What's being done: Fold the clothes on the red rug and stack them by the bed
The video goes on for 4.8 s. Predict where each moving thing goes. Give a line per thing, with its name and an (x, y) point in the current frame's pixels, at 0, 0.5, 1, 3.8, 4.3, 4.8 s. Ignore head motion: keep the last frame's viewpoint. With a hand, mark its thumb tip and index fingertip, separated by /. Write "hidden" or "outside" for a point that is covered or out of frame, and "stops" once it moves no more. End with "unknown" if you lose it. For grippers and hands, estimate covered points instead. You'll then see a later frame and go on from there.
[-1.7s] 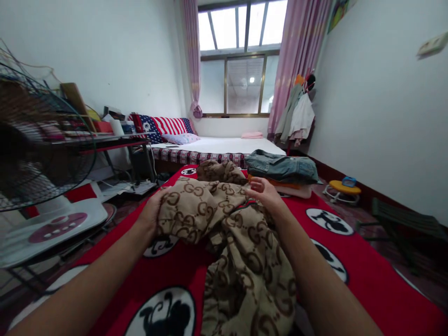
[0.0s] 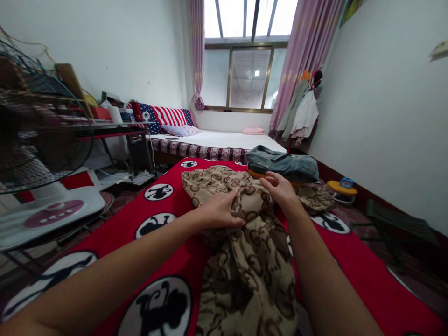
tan patterned jacket: (242, 241) (241, 241) (247, 232) (209, 226) (211, 217) (216, 241)
left hand: (243, 224)/(242, 187) (203, 170)/(204, 160) (169, 186)/(173, 181) (174, 187)/(184, 184) unknown
right hand: (259, 179)/(265, 172) (266, 181)/(268, 187) unknown

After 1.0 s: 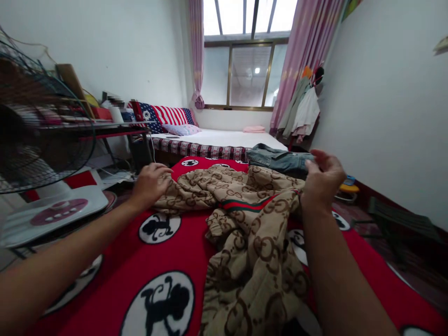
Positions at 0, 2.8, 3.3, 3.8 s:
tan patterned jacket: (249, 229) (211, 223) (212, 215) (218, 238)
left hand: (171, 185)/(175, 180) (176, 185)/(185, 182) unknown

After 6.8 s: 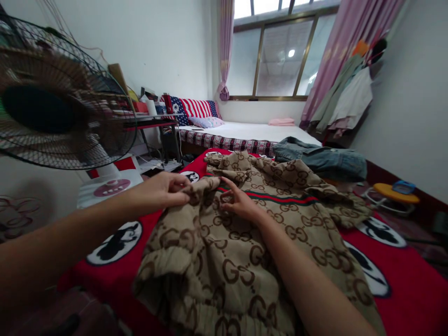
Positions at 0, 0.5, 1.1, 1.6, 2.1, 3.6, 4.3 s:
tan patterned jacket: (252, 238) (266, 237) (260, 226) (253, 215) (261, 219) (265, 228) (265, 228)
left hand: (191, 204)/(191, 203) (247, 236)/(240, 243) (237, 191)/(229, 177) (235, 189)/(227, 174) (242, 192)/(233, 179) (239, 193)/(235, 183) (238, 196)/(236, 186)
right hand: (222, 208)/(221, 179) (234, 198)/(234, 185) (258, 177)/(259, 173) (243, 156)/(245, 154) (272, 163)/(274, 153) (252, 269)/(219, 256) (243, 196)/(237, 190)

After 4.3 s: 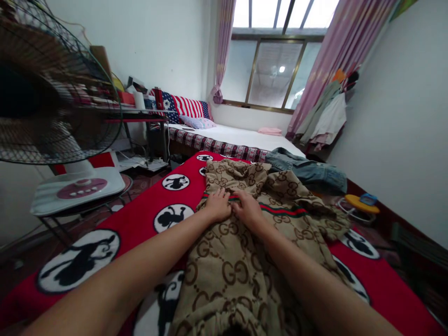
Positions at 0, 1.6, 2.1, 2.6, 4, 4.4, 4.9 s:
tan patterned jacket: (259, 238) (253, 225) (252, 224) (257, 235) (253, 225) (260, 226) (260, 226)
left hand: (231, 204)/(228, 193) (234, 184)/(230, 179) (209, 165)/(212, 163) unknown
right hand: (236, 205)/(231, 198) (263, 172)/(264, 173) (258, 184)/(259, 180) (224, 219)/(227, 188) (257, 255)/(240, 259) (225, 205)/(229, 191) (238, 202)/(240, 194)

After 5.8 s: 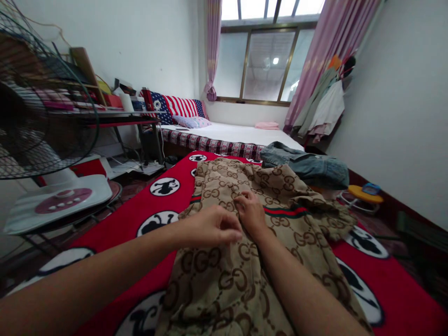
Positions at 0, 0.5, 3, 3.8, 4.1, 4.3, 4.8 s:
tan patterned jacket: (252, 243) (252, 243) hidden (219, 256) (210, 256) (183, 248) (185, 236)
left hand: (239, 239)/(239, 243) (219, 187)/(206, 173) (227, 202)/(238, 194) (209, 196)/(222, 181) (199, 167)/(212, 159) (168, 145)/(181, 138) (206, 181)/(215, 175)

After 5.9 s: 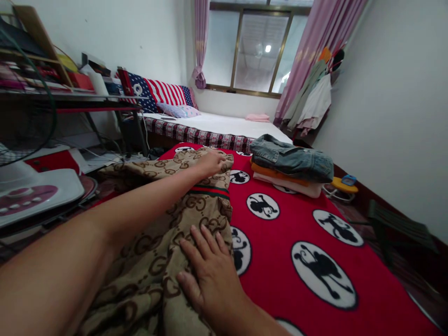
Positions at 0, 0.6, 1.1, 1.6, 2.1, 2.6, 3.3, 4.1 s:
tan patterned jacket: (182, 224) (182, 224) (182, 224) (181, 236) (179, 247) (174, 261) (176, 241) (191, 227)
left hand: (224, 165)/(225, 163) (212, 213)/(217, 197) (154, 240)/(157, 252) unknown
right hand: (177, 278)/(178, 242) (206, 254)/(201, 252) (182, 230)/(184, 209) (180, 235)/(180, 217) (250, 202)/(239, 195) unknown

